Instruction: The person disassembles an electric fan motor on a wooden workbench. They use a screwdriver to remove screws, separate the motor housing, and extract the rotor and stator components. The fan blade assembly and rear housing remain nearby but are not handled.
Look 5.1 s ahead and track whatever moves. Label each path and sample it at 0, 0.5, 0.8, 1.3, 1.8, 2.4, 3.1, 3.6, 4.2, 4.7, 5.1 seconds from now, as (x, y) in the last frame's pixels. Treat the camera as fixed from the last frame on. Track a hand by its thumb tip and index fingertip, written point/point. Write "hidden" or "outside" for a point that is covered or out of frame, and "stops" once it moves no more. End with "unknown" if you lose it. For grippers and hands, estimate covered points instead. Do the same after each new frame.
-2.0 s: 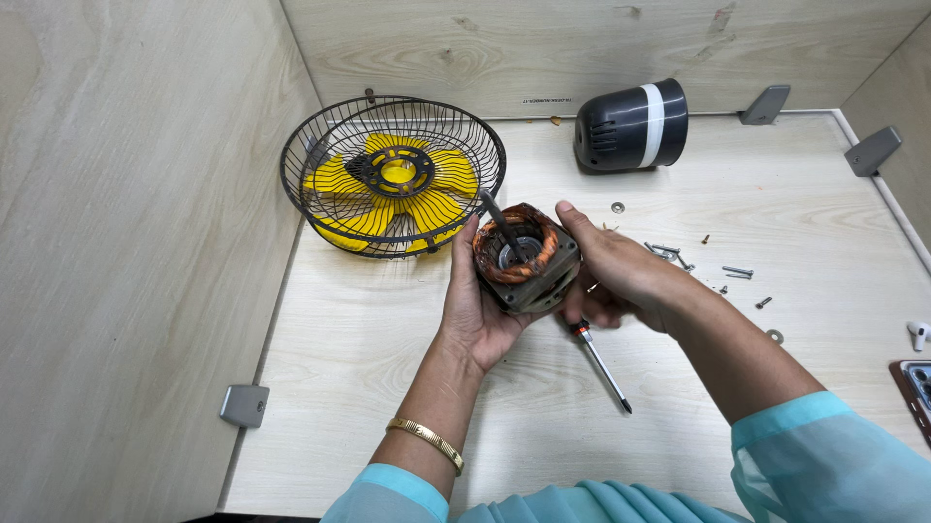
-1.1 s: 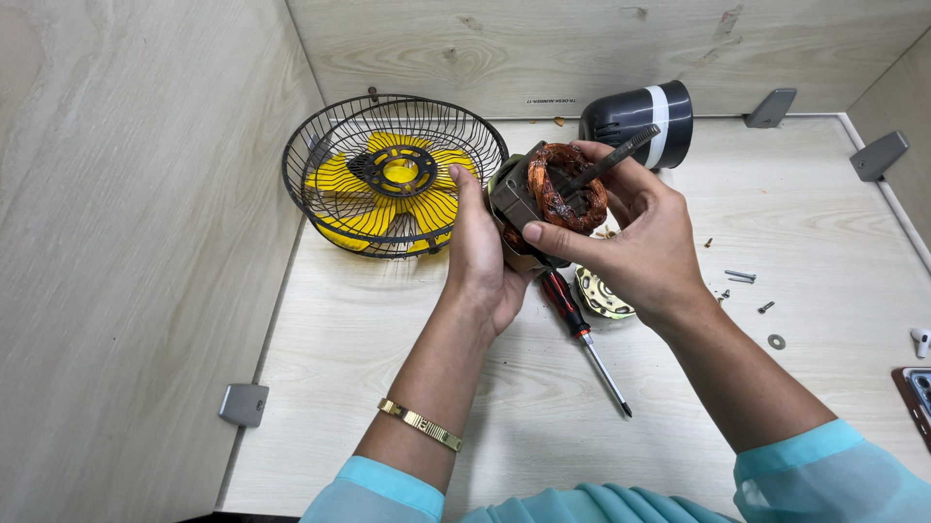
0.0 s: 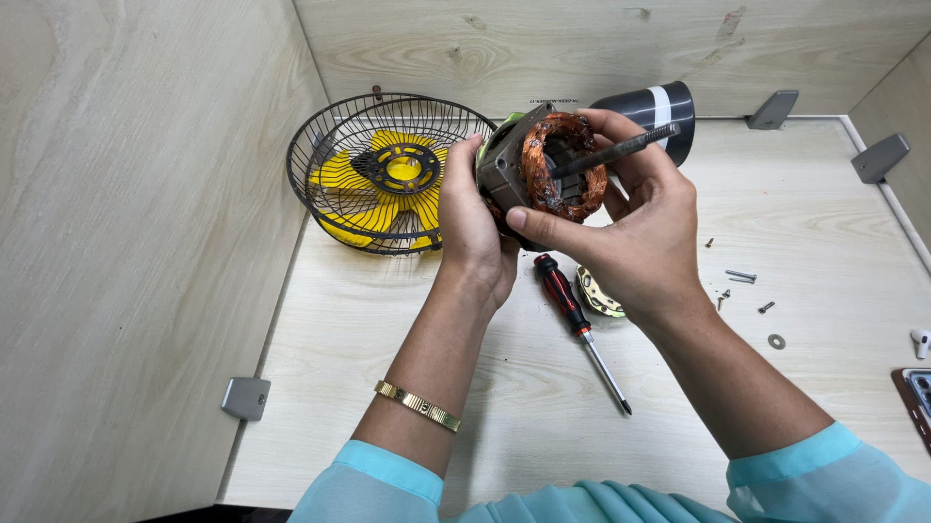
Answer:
fan motor body with copper windings and shaft: (544, 171) (542, 181) (540, 186) (535, 228) (522, 291) (512, 308) (515, 297) (508, 292) (509, 291) (512, 297) (507, 301)
star-shaped brass retaining clip: (610, 232) (610, 232) (610, 232) (610, 232) (610, 232) (610, 232) (610, 232) (610, 215) (609, 194) (535, 246) (531, 266)
left hand: (467, 140)/(517, 140) (483, 131)/(549, 138) (473, 111)/(555, 142) (511, 208)/(530, 227) (503, 277)/(518, 292) (505, 314)/(509, 300) (499, 283)/(507, 294) (489, 274)/(505, 289) stops
right hand: (518, 221)/(576, 126) (494, 231)/(584, 137) (496, 238)/(579, 138) (527, 285)/(562, 135) (549, 279)/(535, 288) (545, 296)/(539, 280) (540, 284)/(539, 277) (581, 223)/(606, 197) (607, 185)/(606, 180) (525, 259)/(524, 242) (507, 281)/(510, 260)

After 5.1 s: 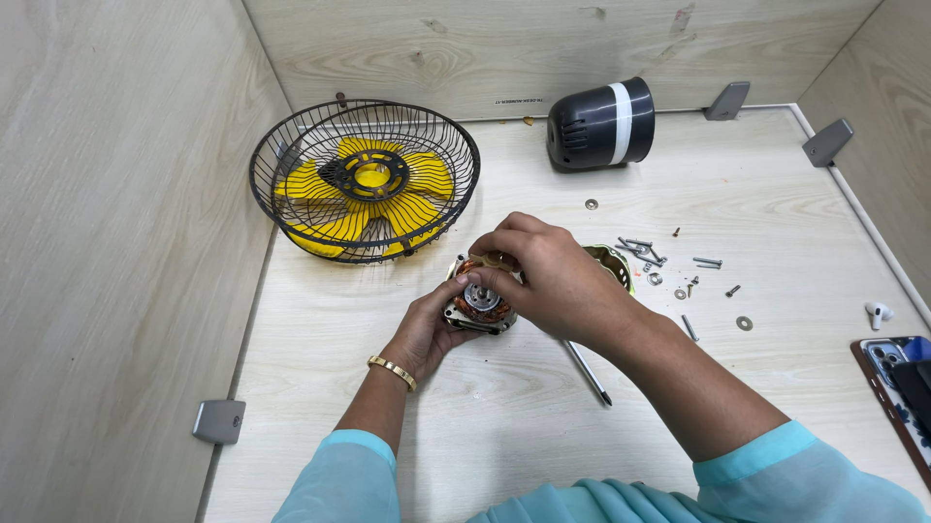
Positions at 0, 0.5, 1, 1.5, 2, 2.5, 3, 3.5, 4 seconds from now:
star-shaped brass retaining clip: (493, 261) (494, 269) (493, 272) (492, 274) (489, 277) (487, 279) stops
right hand: (474, 278)/(477, 257) (478, 286)/(493, 271) (483, 288)/(472, 267) (484, 281)/(497, 269) (481, 284)/(508, 285) (476, 273)/(485, 267) (481, 296)/(501, 282) (483, 298)/(495, 269) (493, 304)/(501, 277)

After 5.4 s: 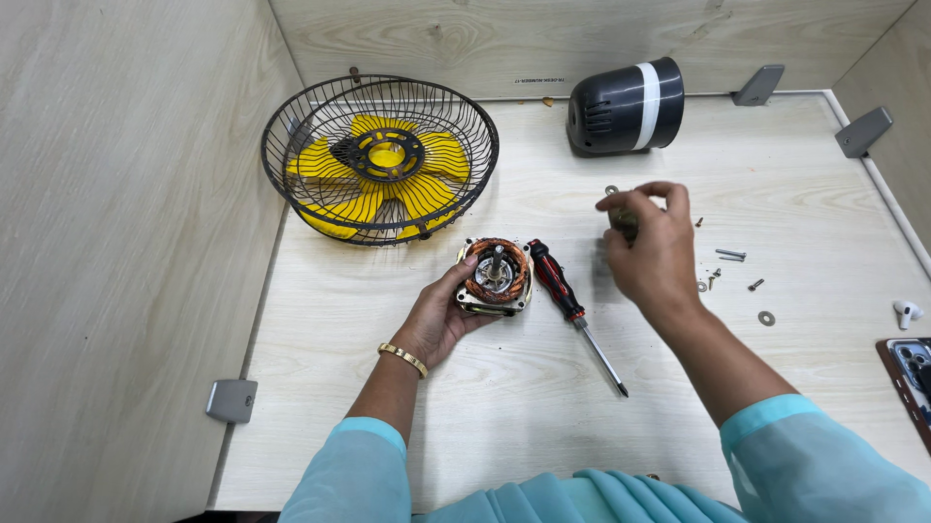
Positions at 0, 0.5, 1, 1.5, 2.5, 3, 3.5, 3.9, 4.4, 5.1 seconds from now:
fan motor body with copper windings and shaft: (495, 276) (493, 282) (480, 300) (473, 296) (478, 296) (477, 296) (484, 299) (494, 288) (504, 265) (519, 271)
metal motor end cap: (624, 222) (535, 219) (505, 264) (492, 263) (499, 263) (498, 263) (503, 263) (498, 262) (511, 298) (520, 299)
left hand: (470, 257)/(492, 265) (470, 257)/(486, 267) (463, 262)/(491, 273) (460, 267)/(488, 276) (457, 262)/(489, 271) (458, 263)/(489, 270) (458, 267)/(489, 269) (457, 255)/(494, 269) (495, 307)/(495, 255) (500, 342)/(499, 249)
right hand: (609, 235)/(606, 211) (536, 166)/(529, 187) (515, 216)/(513, 232) (480, 322)/(493, 218) (502, 321)/(518, 228) (494, 320)/(521, 229) (497, 308)/(525, 228) (489, 302)/(514, 234) (532, 329)/(519, 229) (536, 341)/(529, 246)

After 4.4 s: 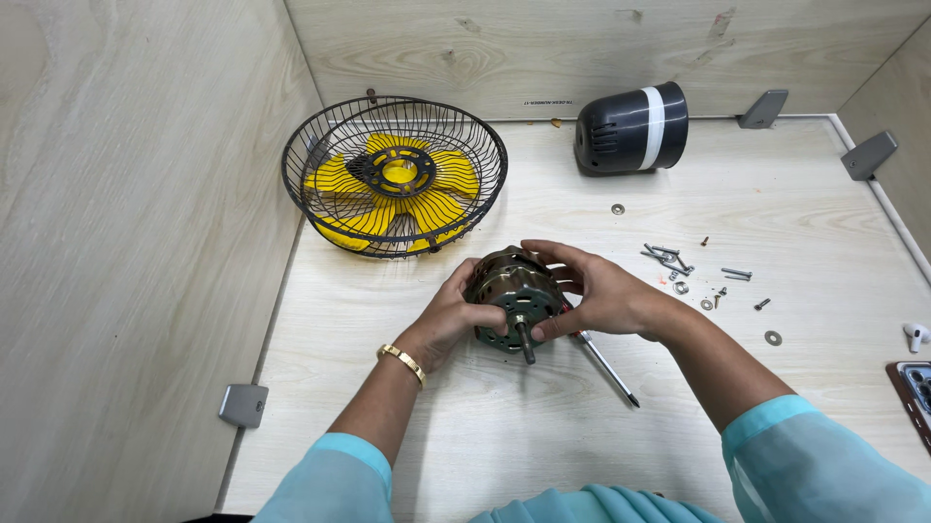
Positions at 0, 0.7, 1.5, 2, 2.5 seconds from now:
left hand: (502, 321)/(503, 270) (506, 355)/(508, 265) (486, 349)/(493, 256) (490, 345)/(486, 253) (498, 346)/(491, 253)
right hand: (538, 344)/(527, 245) (542, 356)/(536, 262) (538, 248)/(531, 261) (563, 234)/(561, 240) (602, 273)/(601, 265)

